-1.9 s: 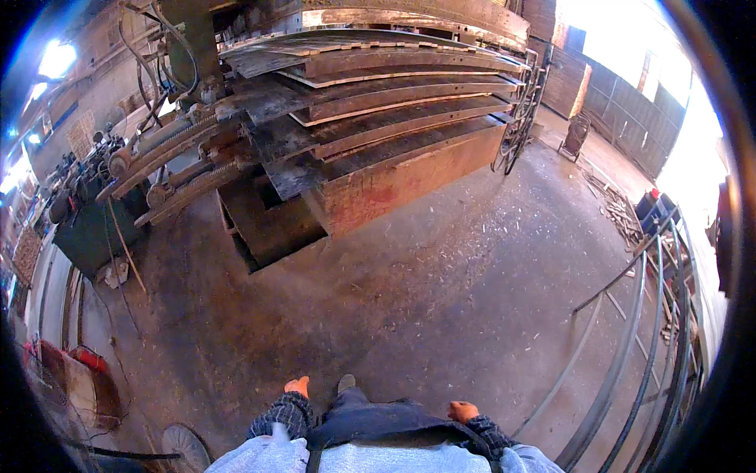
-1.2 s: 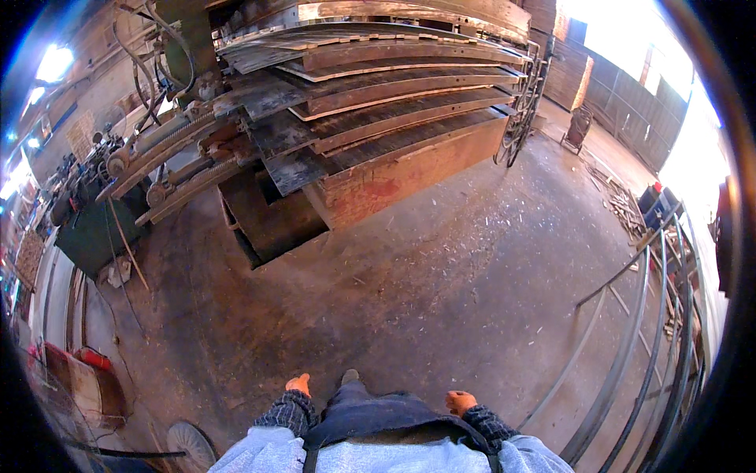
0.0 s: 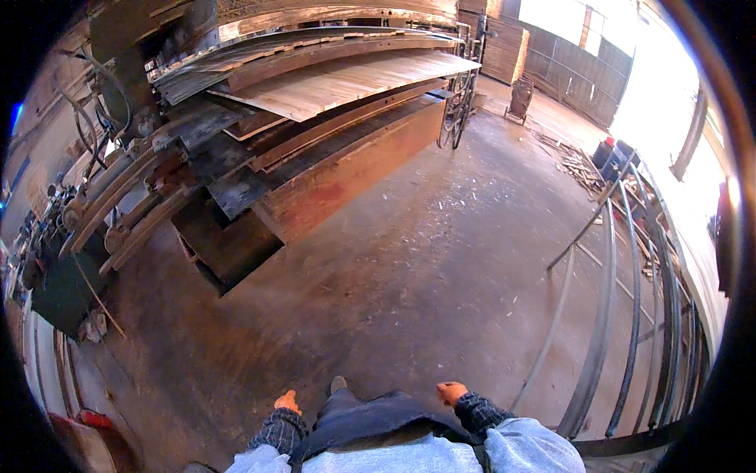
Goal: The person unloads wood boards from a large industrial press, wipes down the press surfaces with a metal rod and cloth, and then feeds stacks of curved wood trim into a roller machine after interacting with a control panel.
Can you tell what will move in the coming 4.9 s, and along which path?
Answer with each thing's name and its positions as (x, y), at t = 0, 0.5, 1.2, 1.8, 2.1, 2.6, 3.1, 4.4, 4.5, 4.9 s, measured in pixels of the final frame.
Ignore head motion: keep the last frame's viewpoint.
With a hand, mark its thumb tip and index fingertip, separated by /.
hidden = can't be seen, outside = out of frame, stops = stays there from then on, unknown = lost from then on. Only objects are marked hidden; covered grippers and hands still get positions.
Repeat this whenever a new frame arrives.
large pale wood board: (354, 80) (354, 80) (453, 130) (520, 168) (560, 194) (539, 208) (448, 135) (333, 134) (319, 134) (428, 167)
left hand: (296, 406)/(297, 401) (299, 404)/(298, 400) (289, 412)/(286, 408) (282, 405)/(278, 403) (282, 408)/(278, 406) (299, 387)/(302, 387) (277, 375)/(281, 375) (246, 313)/(244, 305) (256, 260)/(242, 246) (413, 213)/(382, 153)
right hand: (436, 386)/(435, 390) (439, 364)/(438, 365) (462, 210)/(445, 199) (470, 198)/(486, 190) (553, 210)/(554, 207) (635, 295)/(633, 289) (544, 271)/(538, 258) (447, 216)/(427, 179) (480, 244)/(463, 206) (620, 356)/(629, 333)

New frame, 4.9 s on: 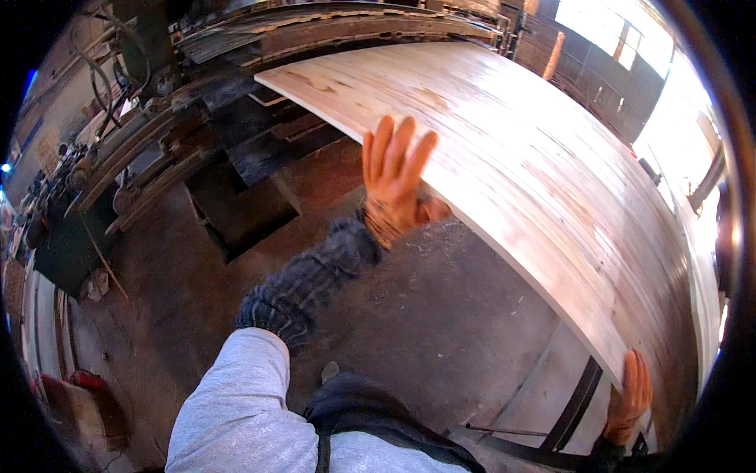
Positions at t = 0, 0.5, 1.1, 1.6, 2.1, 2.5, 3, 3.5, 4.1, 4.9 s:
large pale wood board: (537, 177) (578, 212) (642, 301) (668, 326) (666, 304) (664, 297) hidden hidden hidden hidden
left hand: (454, 205)/(430, 137) (559, 374)/(593, 364) (468, 343)/(486, 319) (436, 347)/(439, 331) (358, 348)/(350, 350) (366, 375)/(365, 375) (288, 435)/(288, 435) outside outside outside
right hand: (621, 378)/(632, 357) (598, 366)/(618, 332) (598, 365)/(618, 324) (629, 422)/(647, 391) (636, 377)/(651, 353) (639, 316)/(650, 297) (474, 357)/(480, 334) (326, 454)/(319, 437) (316, 457)/(313, 441) (351, 455)/(353, 442)

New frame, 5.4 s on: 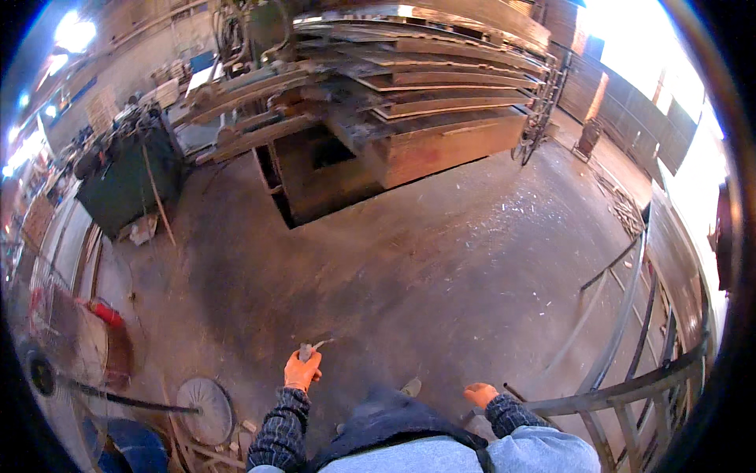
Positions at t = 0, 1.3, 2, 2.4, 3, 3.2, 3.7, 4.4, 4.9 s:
long metal rod with handle: (314, 348) (466, 83) (472, 72) (477, 103) (429, 220) (377, 254) (344, 295) stops
left hand: (319, 353)/(315, 355) (457, 96)/(455, 100) (472, 86)/(469, 89) (472, 143)/(471, 138) (416, 225)/(414, 228) (381, 251)/(377, 254) (352, 294)/(353, 296) (351, 292)/(350, 294) (348, 293)/(345, 295)
right hand: (465, 396)/(464, 391) (495, 334)/(494, 337) (487, 348)/(484, 351) (502, 363)/(499, 364) (491, 399)/(489, 401) (495, 386)/(492, 387) (488, 353)/(486, 353) (487, 356)/(484, 357) (487, 349)/(484, 351)

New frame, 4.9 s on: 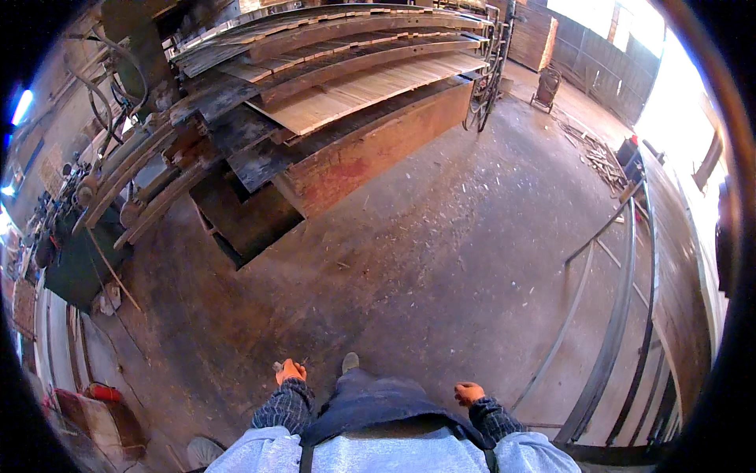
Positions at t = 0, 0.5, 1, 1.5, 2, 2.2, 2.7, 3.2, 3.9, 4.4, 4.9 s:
large pale wood board with dark knot: (366, 90) (366, 90) (366, 90) (476, 164) (511, 186) (510, 187) (514, 204) (584, 246) (565, 217) (598, 276) (653, 352)
long metal rod with handle: (286, 367) (283, 369) (281, 368) (276, 365) hidden hidden hidden hidden (288, 457) (311, 464) (328, 456)
left hand: (288, 359)/(286, 362) (276, 360)/(280, 365) (262, 362)/(269, 363) (264, 356)/(273, 365) (252, 351)/(266, 358) (253, 335)/(264, 345) (249, 347)/(257, 354) (289, 417)/(293, 421) (285, 448)/(292, 448) (304, 460)/(309, 461) (333, 448)/(331, 450)
right hand: (455, 387)/(454, 386) (447, 374)/(447, 373) (418, 336)/(420, 335) (452, 246)/(447, 234) (509, 278)/(499, 262) (504, 267)/(495, 255) (586, 340)/(580, 330) (509, 337)/(498, 327) (382, 198)/(378, 180) (536, 338)/(531, 313) (618, 421)/(622, 401)

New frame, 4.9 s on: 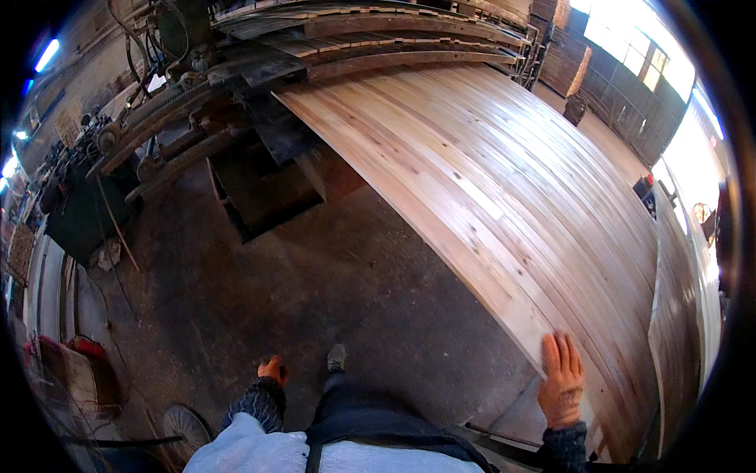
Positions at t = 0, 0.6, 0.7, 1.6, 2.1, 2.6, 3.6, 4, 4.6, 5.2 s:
large pale wood board with dark knot: (520, 195) (536, 225) (533, 224) (530, 221) (512, 191) (509, 201) (562, 238) (582, 240) (586, 229) (586, 229)
long metal rod with handle: (269, 363) (273, 359) (273, 353) (257, 363) (246, 324) (261, 264) (290, 254) (307, 223) (267, 115) (245, 107)
left hand: (276, 356)/(274, 359) (281, 352)/(282, 354) (280, 350)/(279, 352) (254, 357)/(256, 362) (249, 332)/(246, 332) (267, 269)/(265, 269) (282, 246)/(279, 248) (287, 232)/(288, 233) (227, 150)/(231, 147) (217, 139)/(220, 137)
right hand: (553, 372)/(552, 339) (561, 416)/(588, 386) (531, 375)/(553, 339) (387, 203)/(385, 174) (393, 209)/(390, 180) (440, 257)/(445, 220) (508, 247)/(514, 229) (522, 247)/(530, 229) (407, 242)/(407, 229) (383, 210)/(385, 200)

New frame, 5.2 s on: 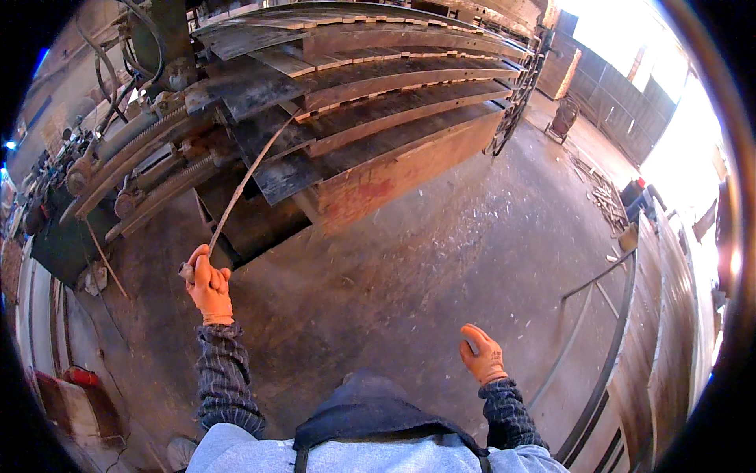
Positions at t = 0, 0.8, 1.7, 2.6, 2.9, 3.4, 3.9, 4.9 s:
long metal rod with handle: (240, 189) (267, 187) (348, 141) (358, 88) (407, 69) (426, 65) (423, 68) (318, 335)
left hand: (203, 257)/(205, 250) (227, 258)/(230, 250) (306, 191)/(309, 185) (322, 127)/(323, 119) (389, 86)/(389, 81) (407, 82)/(411, 81) (404, 90)/(407, 89) (303, 325)/(300, 330)
right hand: (465, 343)/(467, 329) (464, 328)/(465, 316) (473, 359)/(478, 348) (476, 372)/(481, 362) (487, 383)/(492, 374) (482, 404)/(486, 397) (478, 401)/(483, 393) (445, 399)/(448, 390)

